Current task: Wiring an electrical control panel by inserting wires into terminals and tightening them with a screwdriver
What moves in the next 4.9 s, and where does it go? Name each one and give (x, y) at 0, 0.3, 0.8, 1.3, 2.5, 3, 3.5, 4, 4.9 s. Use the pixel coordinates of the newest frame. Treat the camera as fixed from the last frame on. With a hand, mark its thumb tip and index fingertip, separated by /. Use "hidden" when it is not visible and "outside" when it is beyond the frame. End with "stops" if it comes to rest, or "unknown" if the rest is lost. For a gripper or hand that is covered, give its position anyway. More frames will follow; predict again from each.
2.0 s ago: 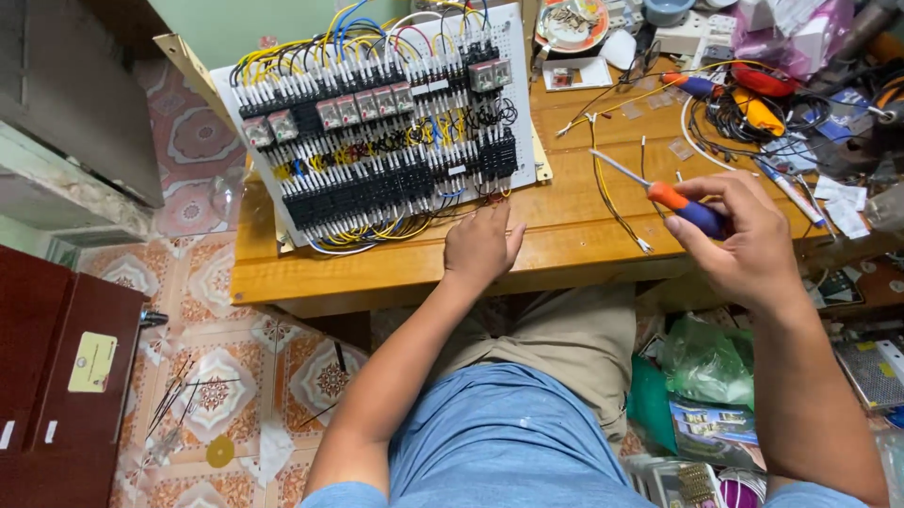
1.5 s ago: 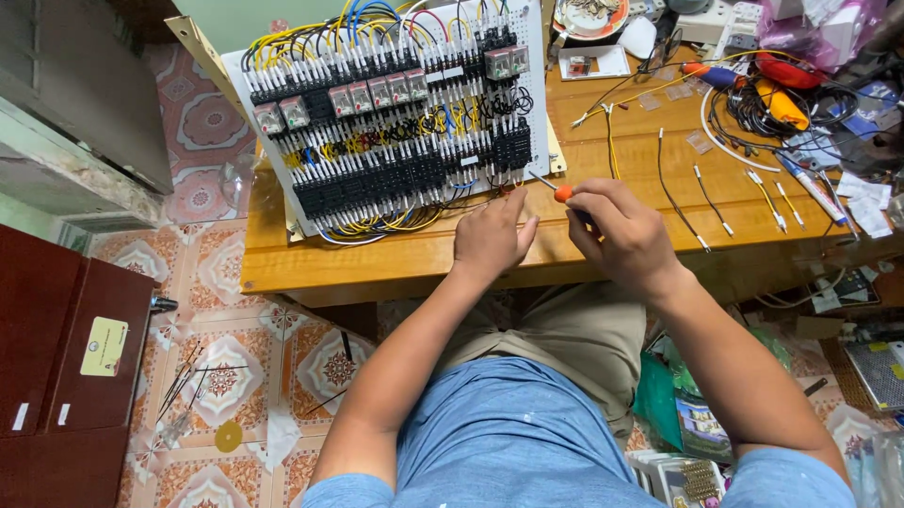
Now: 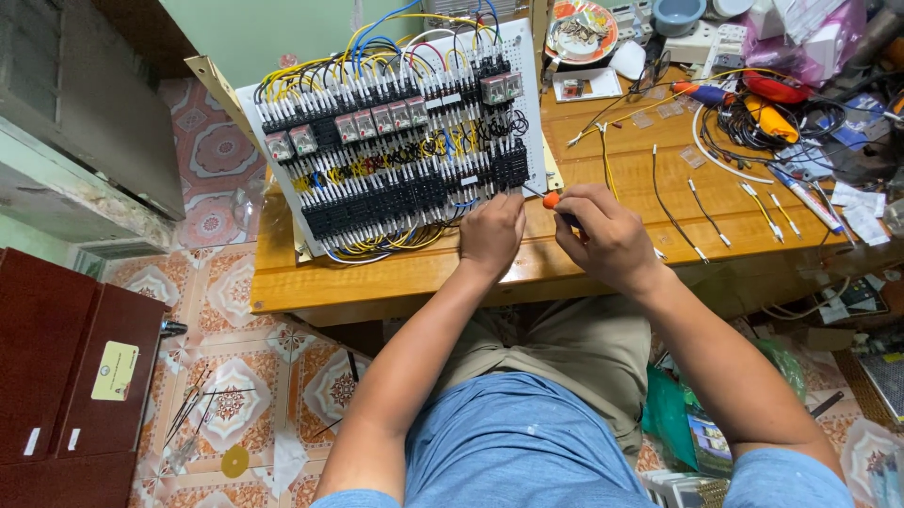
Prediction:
right hand: (552, 209)/(554, 211) (546, 222)/(543, 208) (548, 207)/(543, 187) (548, 209)/(543, 195) (545, 213)/(547, 208) (561, 217)/(550, 213) (553, 203)/(559, 191) (548, 210)/(558, 193) (556, 210)/(564, 188)

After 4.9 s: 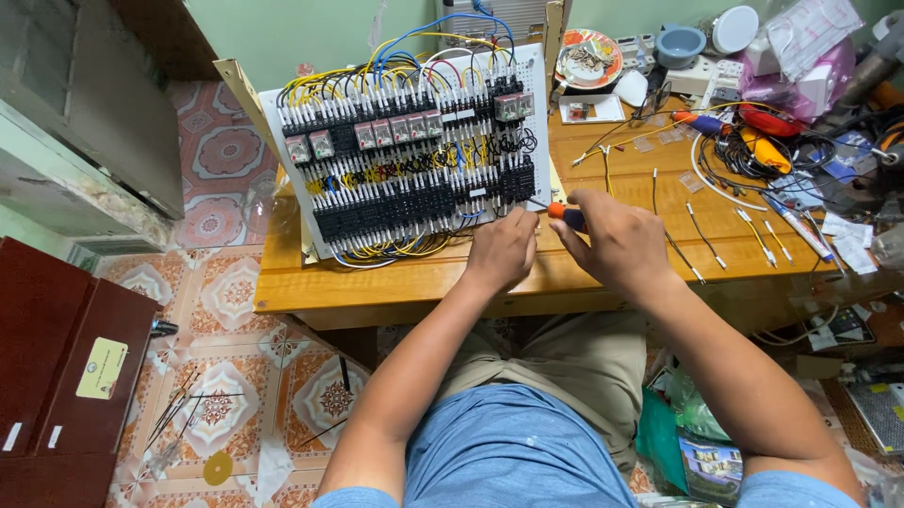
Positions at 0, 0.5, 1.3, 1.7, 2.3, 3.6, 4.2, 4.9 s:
left hand: (531, 235)/(533, 229) (533, 232)/(531, 230) (534, 239)/(526, 236) (536, 235)/(530, 232) (544, 247)/(535, 242) (538, 250)/(535, 246) (543, 252)/(534, 250) (546, 245)/(534, 246)
right hand: (565, 222)/(573, 201) (558, 220)/(567, 208) (552, 226)/(559, 221) (549, 221)/(563, 201) (549, 226)/(550, 210) (544, 225)/(547, 189) (542, 223)/(544, 192) (539, 223)/(542, 200)

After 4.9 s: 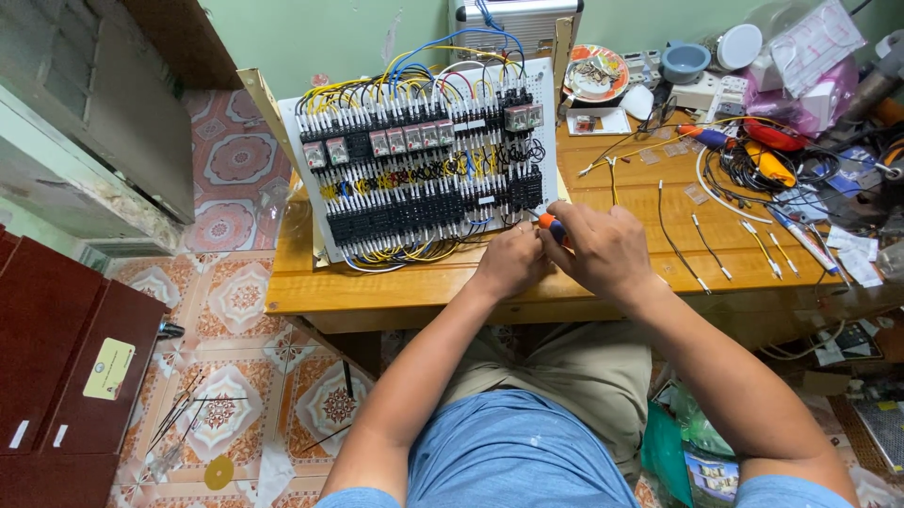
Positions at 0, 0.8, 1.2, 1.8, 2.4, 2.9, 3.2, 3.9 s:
orange and blue screwdriver: (547, 222) (570, 259) (565, 269) stops
left hand: (551, 253)/(540, 254) (544, 228)/(539, 225) (549, 230)/(540, 221) (549, 237)/(546, 234) (546, 232)/(542, 229) (547, 231)/(539, 230) (552, 242)/(546, 242) (541, 235)/(532, 233)
right hand: (545, 230)/(549, 207) (553, 222)/(556, 212) (548, 227)/(555, 218) (563, 215)/(572, 211) (566, 213)/(575, 209) (567, 212)/(577, 208) (565, 213)/(575, 209) (552, 220)/(566, 212)

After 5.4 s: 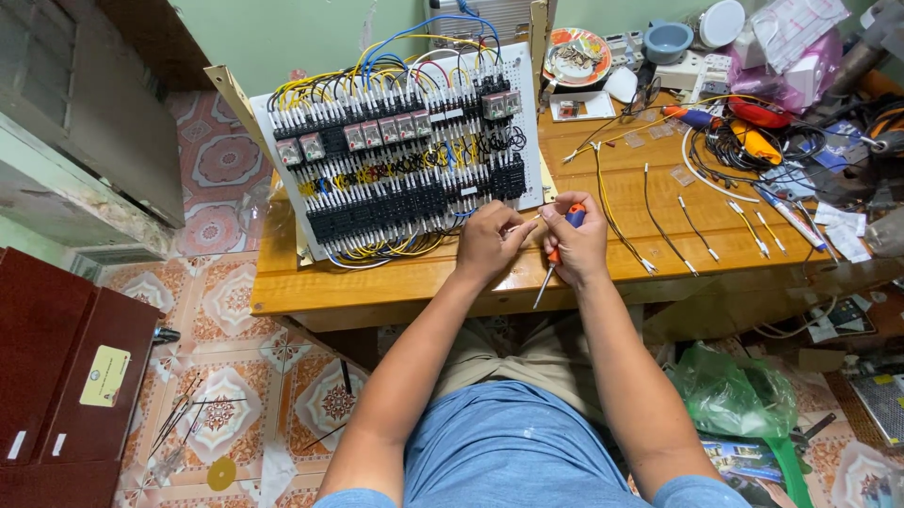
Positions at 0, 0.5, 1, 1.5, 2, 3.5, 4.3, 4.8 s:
orange and blue screwdriver: (554, 257) (553, 258) (553, 258) (552, 261) (554, 260) (579, 250) (580, 256) (721, 257)
short yellow wire with white ends: (533, 219) (532, 219) (535, 219) (533, 216) (534, 216) (540, 225) (545, 234) (704, 218)
left hand: (533, 225)/(521, 226) (531, 222)/(524, 224) (533, 222)/(521, 227) (530, 219)/(517, 225) (530, 219)/(529, 219) (526, 216)/(515, 205) (528, 226)/(519, 212) (536, 223)/(529, 219)
right hand: (542, 208)/(558, 199) (537, 212)/(554, 201) (541, 211)/(557, 200) (539, 211)/(555, 202) (540, 210)/(555, 203) (550, 220)/(560, 214) (555, 236)/(556, 236) (685, 228)/(696, 225)

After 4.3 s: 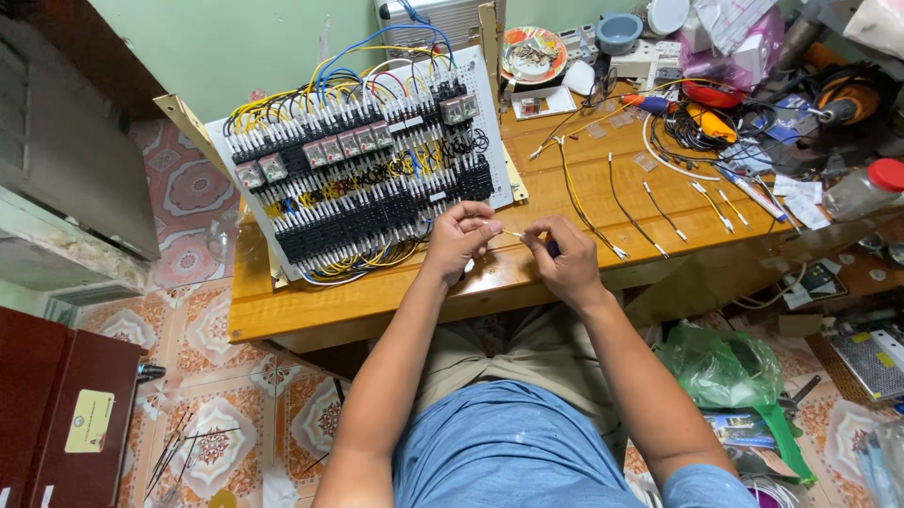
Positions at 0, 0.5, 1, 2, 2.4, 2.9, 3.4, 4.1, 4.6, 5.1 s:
orange and blue screwdriver: (552, 251) (687, 238) (801, 223) (780, 215) (783, 216) (737, 224) (544, 209) (512, 204) (505, 203) (503, 201)
short yellow wire with white ends: (513, 233) (650, 210) (754, 207) (746, 198) (747, 199) (732, 198) stops
left hand: (500, 226)/(490, 213) (507, 222)/(500, 218) (516, 228)/(508, 226) (520, 232)/(511, 229) (521, 233)/(512, 229) (538, 257)/(524, 248) (518, 247)/(495, 229) stops
right hand: (526, 233)/(527, 233) (651, 214)/(660, 209) (770, 218)/(777, 208) (749, 214)/(759, 202) (755, 219)/(763, 207) (725, 233)/(710, 208) (546, 223)/(555, 221) (513, 215)/(516, 217) (503, 222)/(506, 214) (513, 217)/(496, 206)

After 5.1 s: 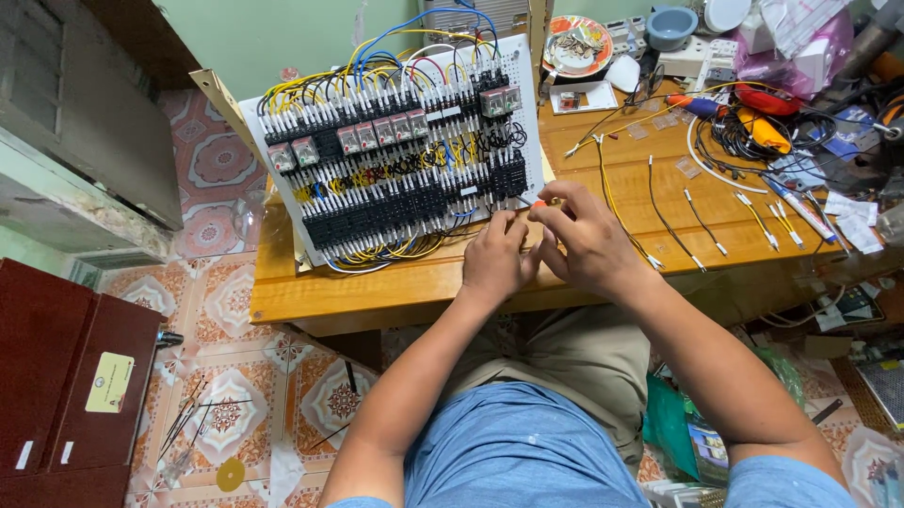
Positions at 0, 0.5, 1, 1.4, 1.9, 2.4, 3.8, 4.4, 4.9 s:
left hand: (541, 248)/(524, 237) (541, 250)/(524, 237) (544, 252)/(528, 234) (522, 234)/(533, 226) (521, 233)/(527, 218) (524, 232)/(527, 224) (523, 242)/(523, 233) (522, 230)/(519, 238) (541, 246)/(530, 243)
right hand: (547, 225)/(531, 212) (549, 233)/(539, 226) (551, 219)/(543, 189) (538, 221)/(541, 190) (544, 225)/(533, 183) (529, 219)/(533, 182) (537, 224)/(533, 219) (518, 225)/(512, 207) (525, 226)/(522, 200)

